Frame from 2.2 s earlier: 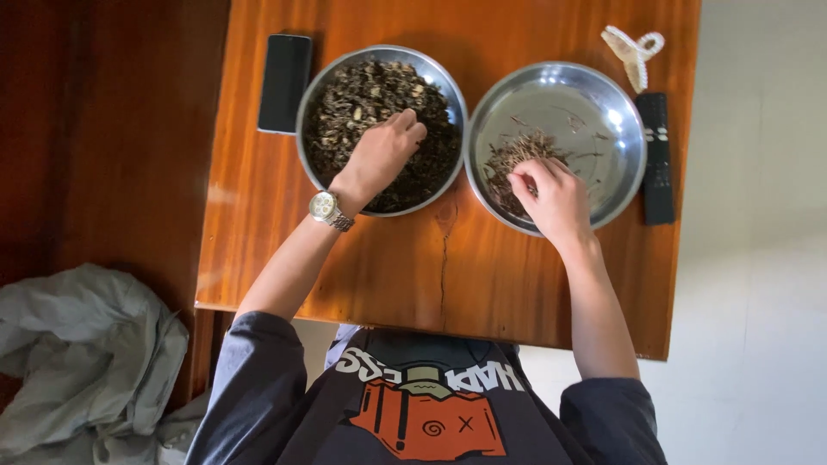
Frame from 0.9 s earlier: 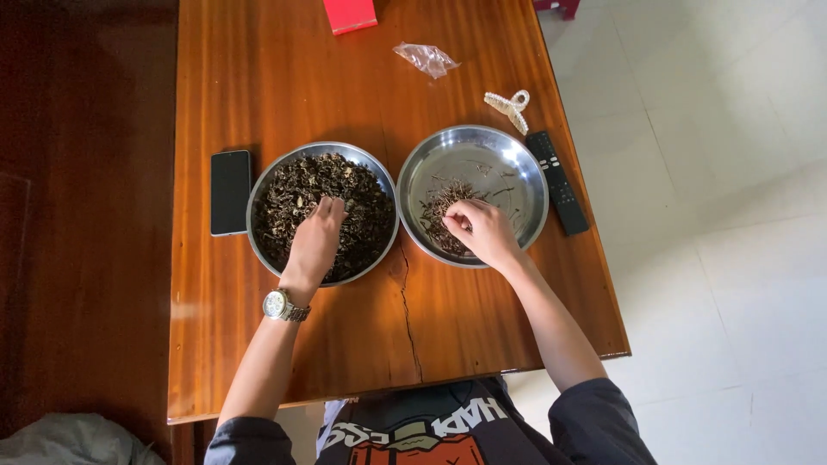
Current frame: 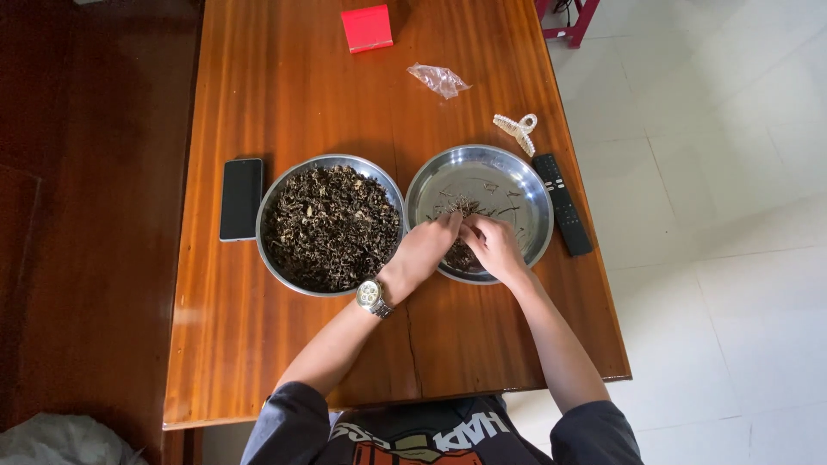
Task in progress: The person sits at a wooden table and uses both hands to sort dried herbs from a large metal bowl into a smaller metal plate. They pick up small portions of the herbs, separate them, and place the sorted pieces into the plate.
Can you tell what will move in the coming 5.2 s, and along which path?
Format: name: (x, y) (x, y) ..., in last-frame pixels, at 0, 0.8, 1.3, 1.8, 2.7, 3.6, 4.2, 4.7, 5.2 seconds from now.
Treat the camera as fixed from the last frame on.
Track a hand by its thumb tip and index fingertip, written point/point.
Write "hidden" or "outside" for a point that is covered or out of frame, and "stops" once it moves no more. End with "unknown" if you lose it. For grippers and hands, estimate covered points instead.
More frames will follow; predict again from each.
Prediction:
left hand: (441, 235)/(455, 225) (496, 284)/(512, 280) (507, 301)/(519, 303) (507, 295)/(518, 299) (515, 303)/(521, 314) (502, 283)/(509, 286) (496, 278)/(503, 284) (496, 278)/(502, 283) (511, 298)/(517, 306)

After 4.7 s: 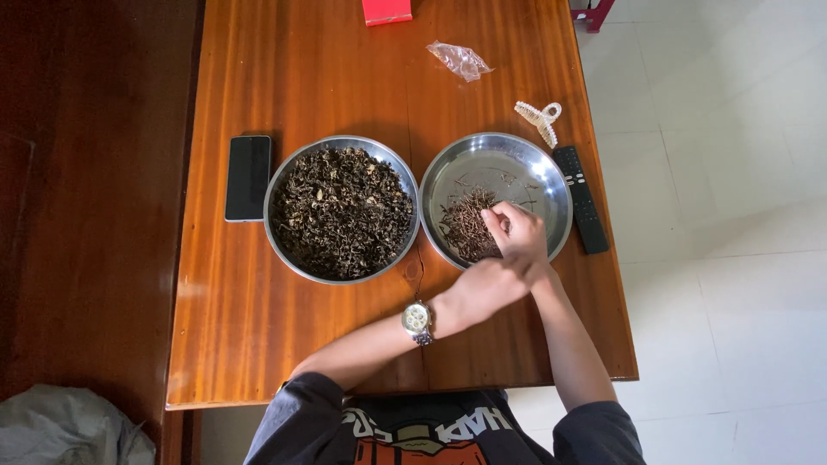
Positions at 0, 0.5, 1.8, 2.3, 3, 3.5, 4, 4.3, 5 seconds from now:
left hand: (513, 276)/(519, 282) (527, 298)/(534, 306) (454, 231)/(480, 211) (373, 207)/(355, 179) (335, 225)/(329, 208) (329, 219)/(328, 210) (331, 217)/(330, 216) stops
right hand: (485, 213)/(492, 224) (478, 216)/(485, 226) (478, 221)/(479, 224) (486, 215)/(492, 213) (356, 216)/(341, 191) (352, 214)/(348, 209) (350, 224)/(349, 213) stops

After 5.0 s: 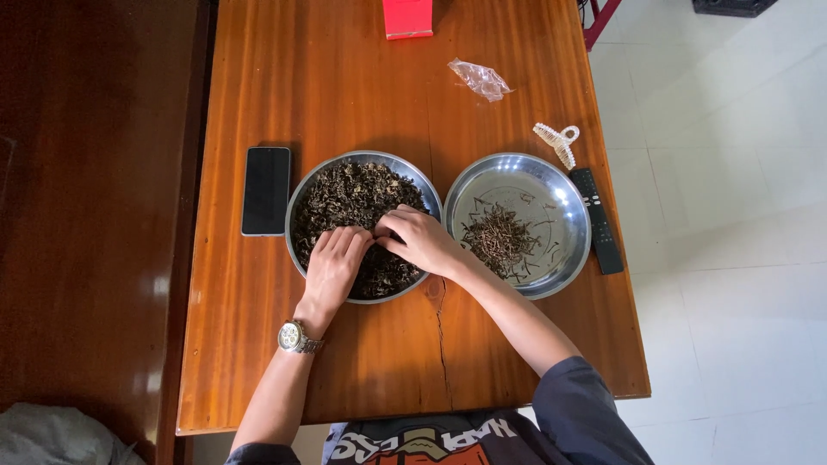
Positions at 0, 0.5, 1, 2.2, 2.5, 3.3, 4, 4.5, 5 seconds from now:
left hand: (372, 237)/(367, 238) (374, 253)/(352, 233) (379, 296)/(358, 241) (372, 250)/(375, 225) (372, 241)/(378, 222) (354, 220)/(375, 218) (372, 242)/(374, 222) (365, 242)/(375, 223) (364, 245)/(374, 225)
right hand: (380, 241)/(383, 238) (390, 253)/(386, 232) (398, 286)/(391, 249) (384, 241)/(381, 235) (386, 237)/(389, 236) stops

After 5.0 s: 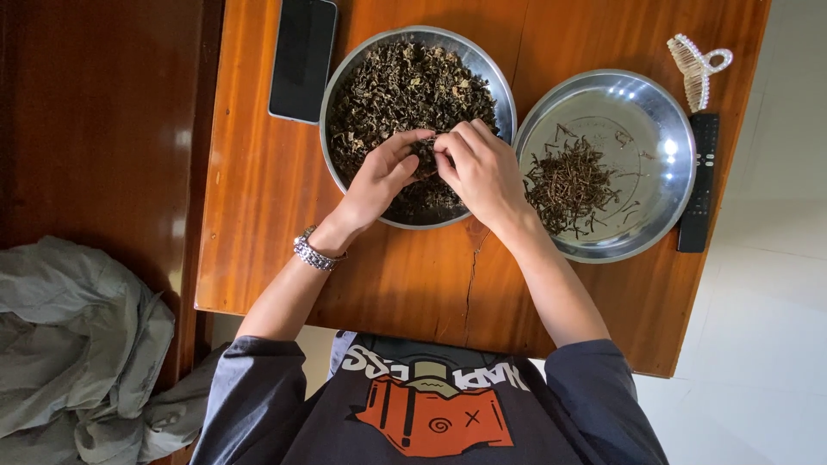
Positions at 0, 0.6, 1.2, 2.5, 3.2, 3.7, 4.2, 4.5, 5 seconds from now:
small clump of dried herbs: (424, 152) (408, 146) hidden hidden hidden hidden hidden hidden hidden
left hand: (413, 157)/(429, 133) (414, 153)/(419, 127) (412, 145)/(409, 130) (415, 159)/(409, 157) (419, 117)/(444, 113) (411, 113)/(438, 105) (419, 108)/(442, 101) (433, 124)/(429, 122) (481, 227)/(484, 228)
right hand: (441, 147)/(442, 151) (447, 143)/(445, 151) (467, 144)/(458, 148) (577, 205)/(589, 213) (579, 202)/(591, 212) (578, 201)/(589, 210) (574, 203)/(586, 209) (571, 204)/(582, 209) (507, 230)/(513, 227)

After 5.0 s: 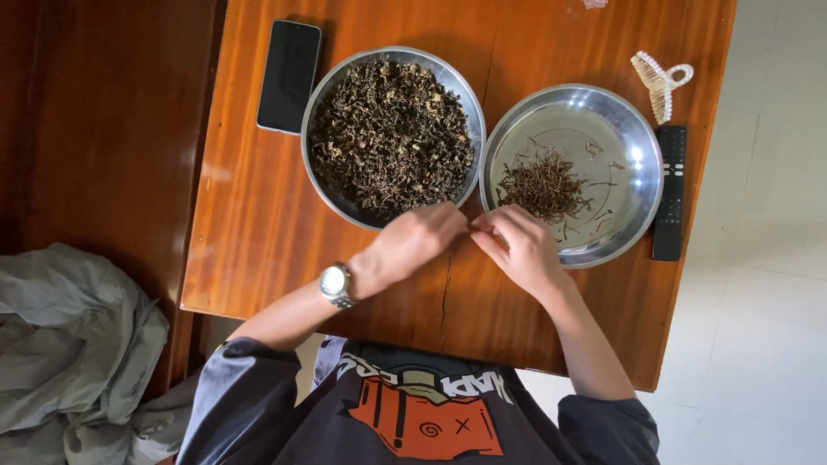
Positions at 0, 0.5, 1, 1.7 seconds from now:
left hand: (449, 228)/(453, 229) (472, 227)/(474, 226) (425, 154)/(420, 150) (382, 146)/(405, 143)
right hand: (474, 231)/(480, 228) (482, 231)/(487, 236) (518, 208)/(517, 208) (523, 201)/(533, 204)

